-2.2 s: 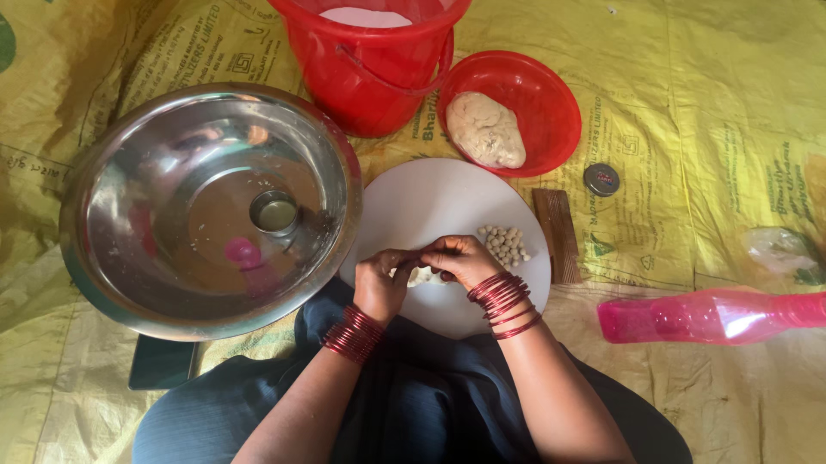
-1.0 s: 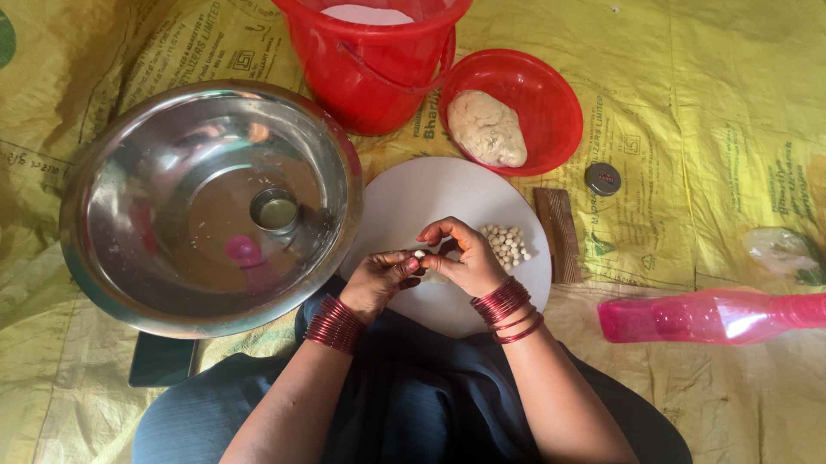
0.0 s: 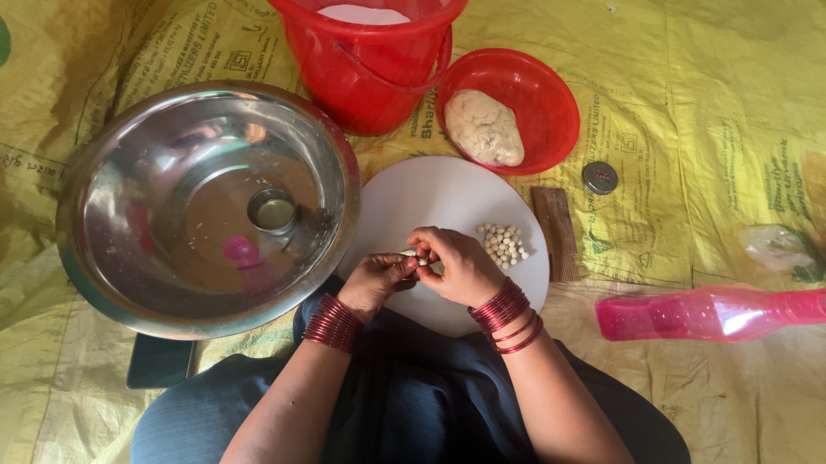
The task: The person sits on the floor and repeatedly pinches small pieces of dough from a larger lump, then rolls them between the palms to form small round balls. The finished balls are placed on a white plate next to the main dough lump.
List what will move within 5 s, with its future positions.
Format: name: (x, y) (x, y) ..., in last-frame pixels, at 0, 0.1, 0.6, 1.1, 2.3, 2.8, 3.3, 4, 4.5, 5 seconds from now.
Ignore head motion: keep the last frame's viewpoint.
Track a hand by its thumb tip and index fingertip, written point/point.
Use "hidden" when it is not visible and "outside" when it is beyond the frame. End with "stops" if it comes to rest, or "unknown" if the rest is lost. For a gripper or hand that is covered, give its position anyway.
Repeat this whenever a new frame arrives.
small flattened dough lump: (422, 271) (422, 271) (422, 271) (422, 271) (403, 261) (417, 273) stops
left hand: (411, 261)/(419, 265) (411, 259)/(418, 268) (414, 274)/(413, 267) (408, 272)/(405, 269) (423, 289)/(425, 280) (415, 258)/(399, 241) (420, 263)/(414, 254) (411, 255)/(413, 248) (412, 256)/(417, 246) (413, 255)/(419, 258)
right hand: (417, 264)/(412, 239) (417, 264)/(413, 231) (423, 274)/(420, 251) (508, 248)/(506, 245) (435, 261)/(426, 265) (432, 255)/(419, 255) (429, 252)/(418, 246) (423, 251)/(418, 243) (421, 255)/(421, 250) (417, 261)/(413, 226)

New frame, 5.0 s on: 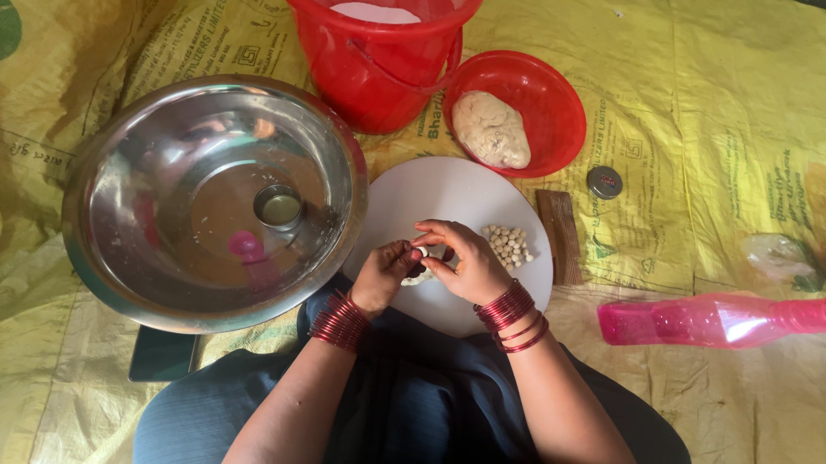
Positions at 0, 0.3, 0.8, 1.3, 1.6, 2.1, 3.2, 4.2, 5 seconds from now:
small dough ball: (422, 251) (430, 257) (470, 240) (503, 226) (520, 218) stops
left hand: (418, 253)/(424, 256) (421, 259)/(423, 261) (412, 264)/(413, 260) (418, 268)/(417, 259) (419, 273)/(416, 267) (405, 261)/(414, 259) (421, 259)/(420, 251) (414, 257)/(423, 254) (412, 260)/(420, 261)
right hand: (424, 259)/(421, 225) (424, 260)/(431, 238) (508, 244)/(506, 237) (434, 259)/(437, 250) (434, 267)/(436, 265) (443, 256)/(431, 258) (436, 252)/(429, 244) (425, 256)/(430, 246) (423, 267)/(421, 218)

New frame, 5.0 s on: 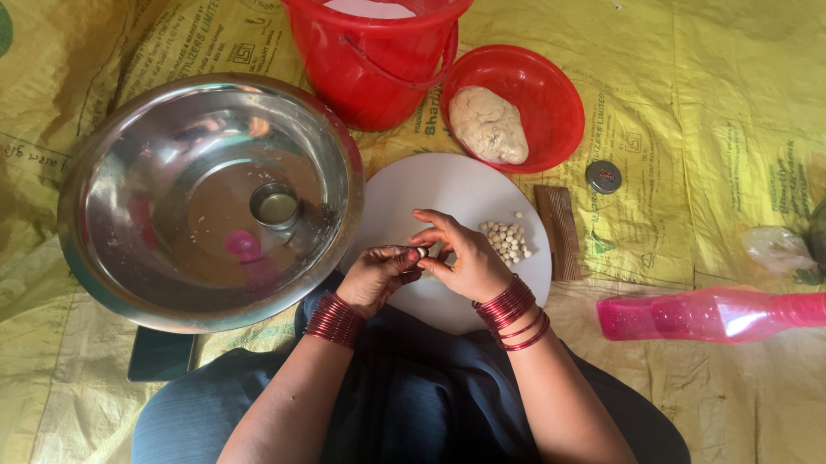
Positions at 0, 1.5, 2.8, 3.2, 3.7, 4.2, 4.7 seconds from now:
small flattened dough lump: hidden (411, 257) (423, 271) stops
small dough ball: (422, 251) (522, 270) stops
small dough ball: hidden hidden (426, 258) (417, 245) (410, 239) (415, 245) (418, 252)
left hand: (410, 257)/(418, 257) (422, 275)/(417, 261) (426, 262)/(422, 257) (412, 253)/(415, 245) (411, 250)/(408, 232) (407, 253)/(419, 248) (412, 254)/(420, 257)
right hand: (420, 263)/(417, 214) (432, 257)/(429, 250) (439, 257)/(431, 253) (418, 254)/(423, 244) (420, 246)/(418, 237) (420, 252)/(425, 246) (421, 261)/(417, 221)

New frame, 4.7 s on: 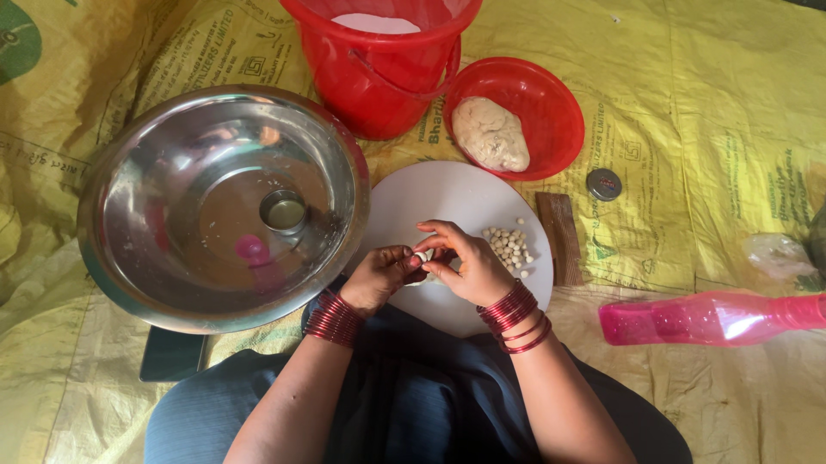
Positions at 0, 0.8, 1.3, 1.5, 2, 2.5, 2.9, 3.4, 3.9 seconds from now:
small dough ball: (422, 255) (429, 251) (512, 240) hidden hidden hidden hidden hidden hidden
small dough ball: hidden hidden hidden hidden hidden (437, 257) (427, 258) (426, 256) (418, 245)
left hand: (416, 257)/(424, 262) (412, 254)/(419, 260) (411, 259)/(412, 257) (415, 265)/(417, 262) (426, 280)/(426, 276) (418, 271)/(420, 268) (423, 265)/(424, 247) (420, 262)/(423, 254) (416, 253)/(417, 243)
right hand: (425, 264)/(420, 225) (428, 257)/(441, 234) (518, 239)/(516, 234) (491, 235)/(490, 232) (440, 280)/(439, 278) (453, 260)/(444, 259) (445, 254)/(433, 264) (435, 260)/(429, 252) (427, 251)/(426, 240)

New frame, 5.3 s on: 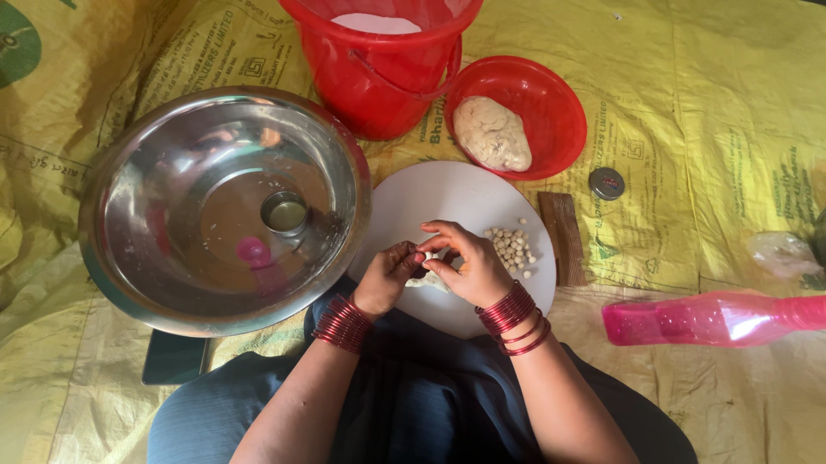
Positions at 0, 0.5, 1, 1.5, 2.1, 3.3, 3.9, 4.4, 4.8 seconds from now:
small flattened dough lump: (429, 278) (429, 278) (429, 278) (425, 263) (417, 265) (432, 274) stops
small dough ball: (427, 255) (450, 238) hidden hidden hidden hidden hidden hidden hidden
small dough ball: hidden hidden hidden hidden (436, 269) (424, 251) stops
left hand: (422, 257)/(429, 259) (412, 249)/(417, 254) (413, 261)/(413, 258) (426, 270)/(426, 270) (426, 275)/(426, 274) (421, 258)/(414, 240) (422, 262)/(423, 251) (422, 259)/(423, 248) (417, 258)/(430, 259)
right hand: (425, 261)/(425, 224) (448, 244)/(455, 229) (513, 234)/(519, 233) (436, 276)/(448, 268) (440, 273)/(435, 272) (438, 256)/(428, 256) (431, 254)/(429, 247) (434, 256)/(434, 246) (429, 260)/(438, 251)

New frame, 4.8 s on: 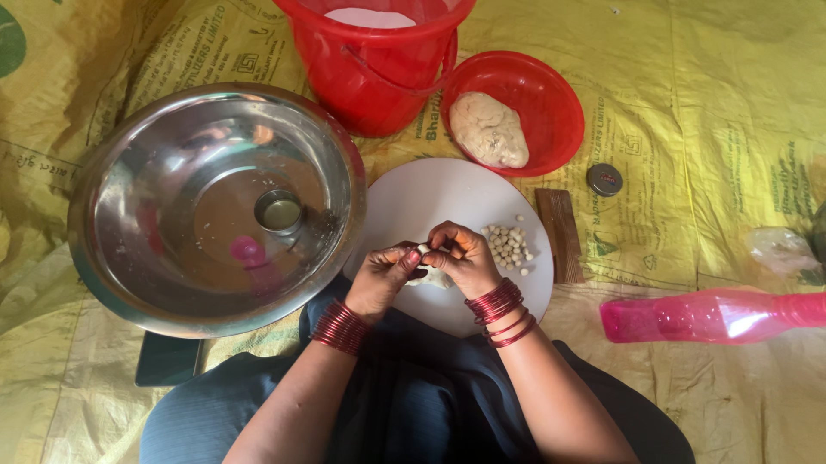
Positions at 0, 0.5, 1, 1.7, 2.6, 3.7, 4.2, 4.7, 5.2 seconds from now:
small flattened dough lump: (432, 276) (432, 276) (432, 276) (432, 276) (432, 276) (416, 266) (431, 275) stops
small dough ball: (423, 249) (420, 254) (421, 256) (420, 256) (519, 220) hidden hidden hidden hidden
small dough ball: hidden hidden hidden hidden hidden (439, 281) (433, 246) (430, 256) (426, 251)
left hand: (414, 257)/(426, 257) (410, 255)/(424, 254) (414, 258)/(424, 253) (406, 257)/(414, 257) (402, 253)/(408, 247) (421, 303)/(414, 246) (414, 252)/(419, 247) (429, 268)/(425, 252) (422, 259)/(422, 246)
right hand: (426, 259)/(435, 249) (425, 267)/(422, 223) (421, 261)/(422, 217) (417, 263)/(424, 231) (524, 221)/(530, 219) (442, 282)/(443, 285) (450, 243)/(439, 244) (439, 242)/(435, 260) (431, 261)/(429, 250)

